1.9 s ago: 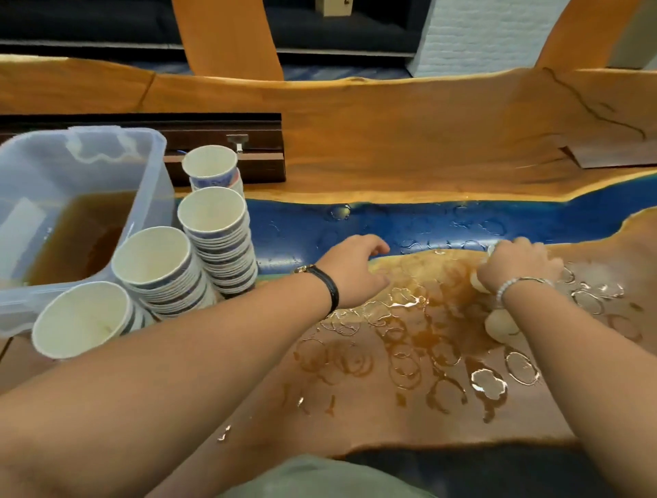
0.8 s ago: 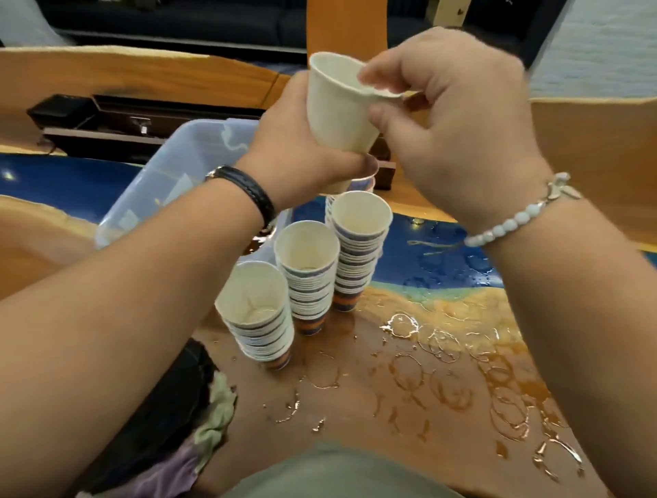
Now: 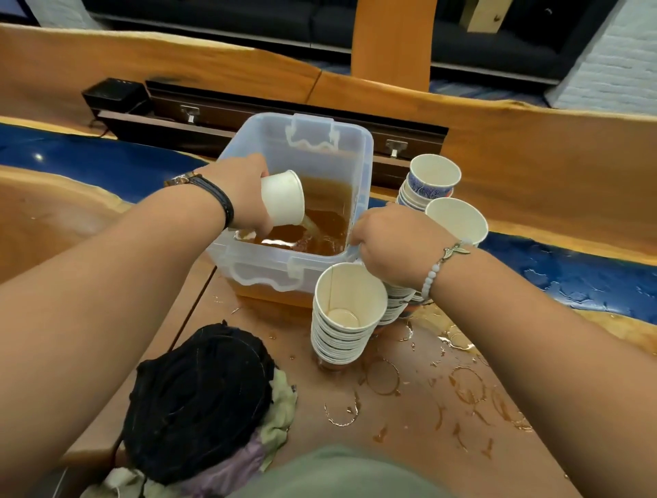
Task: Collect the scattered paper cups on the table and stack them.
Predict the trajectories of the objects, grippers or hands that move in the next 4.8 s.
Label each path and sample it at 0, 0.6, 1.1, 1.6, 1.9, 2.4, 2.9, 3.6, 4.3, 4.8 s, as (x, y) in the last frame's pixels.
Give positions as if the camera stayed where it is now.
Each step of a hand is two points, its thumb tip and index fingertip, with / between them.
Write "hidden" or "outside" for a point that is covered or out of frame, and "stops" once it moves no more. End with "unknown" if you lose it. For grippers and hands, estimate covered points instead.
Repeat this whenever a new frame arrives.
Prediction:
white paper cup: (278, 199) (318, 184) (414, 212) (388, 244) (388, 244) (388, 244) hidden hidden hidden hidden
white paper cup: outside outside outside outside outside outside outside (280, 198) (289, 207) (363, 225)
left hand: (268, 235)/(266, 183) (315, 224)/(308, 167) (348, 206)/(372, 165) (581, 221)/(615, 184) (587, 337)/(604, 315) (588, 336)/(602, 312) (626, 180)/(577, 95) (273, 233)/(275, 166) (280, 237)/(291, 183) (394, 280)/(350, 193)
right hand: (361, 233)/(347, 233) (362, 199)/(348, 191) (433, 204)/(436, 216) (587, 266)/(580, 247) outside outside (648, 137)/(631, 120) (348, 229)/(352, 230) (341, 225)/(353, 231) (337, 235)/(354, 169)

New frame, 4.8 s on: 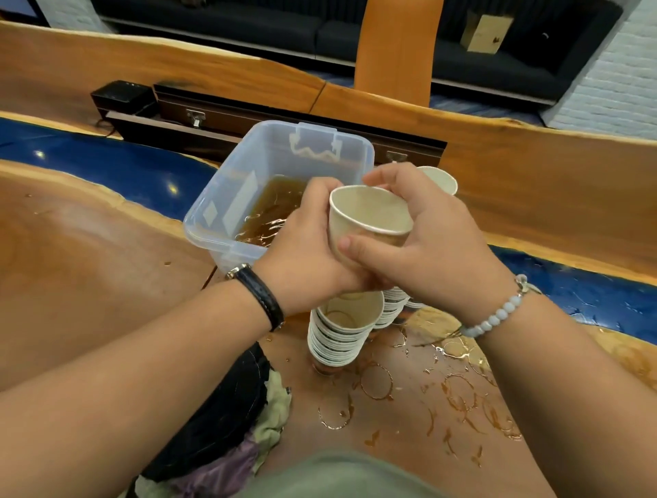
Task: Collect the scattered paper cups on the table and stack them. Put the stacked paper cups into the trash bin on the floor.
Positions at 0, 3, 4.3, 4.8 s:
white paper cup: (369, 224) outside outside (25, 461)
stack of paper cups: (342, 331) outside outside (41, 478)
stack of paper cups: (392, 306) (358, 355) (69, 481) (69, 481)
left hand: (392, 283)/(352, 199) outside outside outside
right hand: (339, 237)/(357, 176) (319, 457)/(346, 375) outside/(97, 461) outside/(16, 494)

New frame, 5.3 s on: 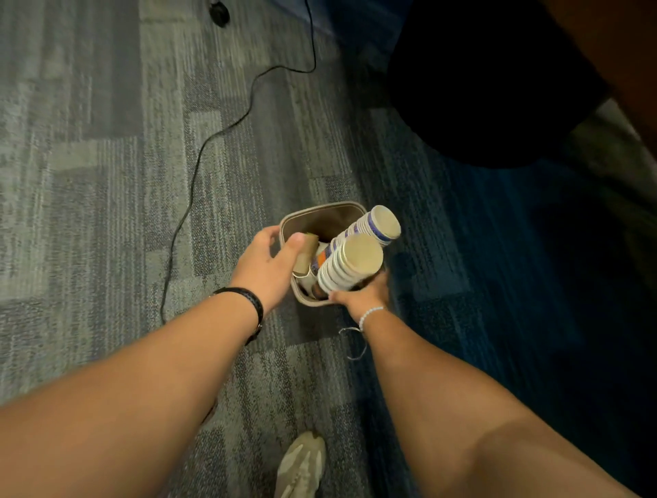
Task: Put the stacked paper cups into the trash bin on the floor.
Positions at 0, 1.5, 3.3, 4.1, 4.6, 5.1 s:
stack of paper cups: hidden hidden hidden hidden (294, 136) (317, 178)
stack of paper cups: hidden hidden hidden hidden (364, 248) (307, 230)

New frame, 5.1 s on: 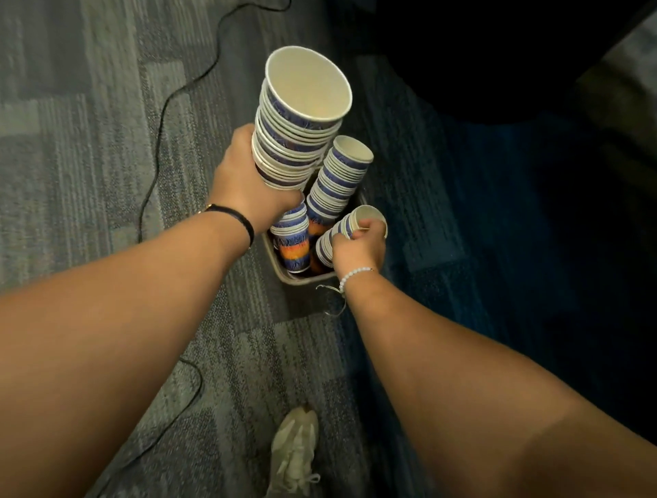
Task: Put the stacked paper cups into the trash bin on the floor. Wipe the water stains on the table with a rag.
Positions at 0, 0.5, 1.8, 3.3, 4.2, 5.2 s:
stack of paper cups: (341, 233) (371, 224) hidden hidden hidden hidden
stack of paper cups: (295, 133) (339, 195) hidden hidden hidden hidden
left hand: (303, 187)/(266, 137) (344, 238)/(327, 210) unknown
right hand: (336, 237)/(354, 222) (332, 236)/(342, 215) unknown

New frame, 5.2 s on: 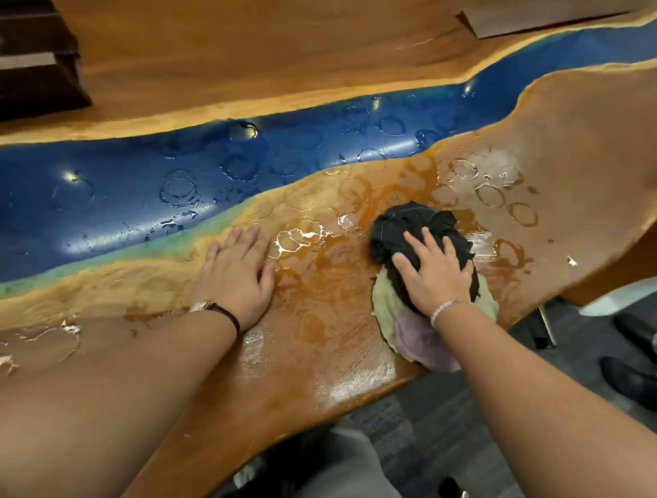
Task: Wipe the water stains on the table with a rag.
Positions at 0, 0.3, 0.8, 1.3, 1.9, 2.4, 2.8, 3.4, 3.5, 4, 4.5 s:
black, green and purple rag: (429, 282) (430, 279) (436, 291) (526, 222) (520, 216) (482, 240) (461, 206) (465, 202) (481, 212) (455, 149) (518, 166)
left hand: (272, 257)/(267, 224) (273, 256)/(267, 224) (323, 216)/(313, 206) (375, 194)/(358, 170) (372, 195)/(355, 171) (374, 195)/(357, 170) (375, 195)/(359, 168) (370, 188)/(344, 162) (373, 186)/(344, 163) (375, 184)/(344, 161) (386, 136)/(366, 116)
right hand: (395, 252)/(404, 233) (437, 233)/(428, 212) (370, 291)/(375, 249) (487, 195)/(492, 178) (475, 205)/(471, 187) (436, 246)/(426, 220) (423, 197)/(408, 184) (426, 209)/(412, 183) (449, 225)/(429, 203) (415, 145)/(422, 120) (487, 156)/(482, 146)

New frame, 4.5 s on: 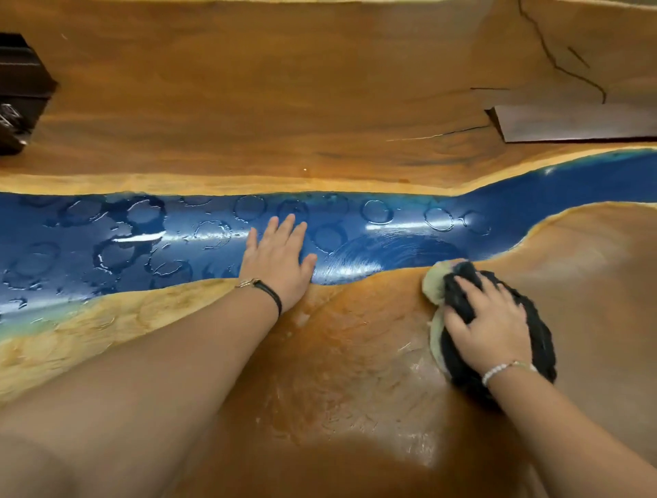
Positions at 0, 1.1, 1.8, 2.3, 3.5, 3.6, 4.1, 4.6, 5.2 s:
black, green and purple rag: (491, 331) (470, 237) (434, 227) (400, 199) (347, 242) (362, 269) (344, 230) (348, 264) (332, 300)
left hand: (312, 250)/(301, 218) (316, 245)/(305, 213) (316, 245)/(305, 213) (316, 244)/(305, 212) (252, 256)/(243, 224) (251, 256)/(244, 223) (252, 253)/(244, 221) (340, 216)/(320, 179) (389, 309)/(382, 255)
right hand: (444, 307)/(454, 285) (431, 207)/(438, 197) (395, 203)/(400, 190) (363, 181)/(371, 169) (308, 241)/(301, 217) (324, 276)/(311, 250) (304, 221)/(307, 194) (421, 229)/(421, 220) (421, 229)/(424, 212)

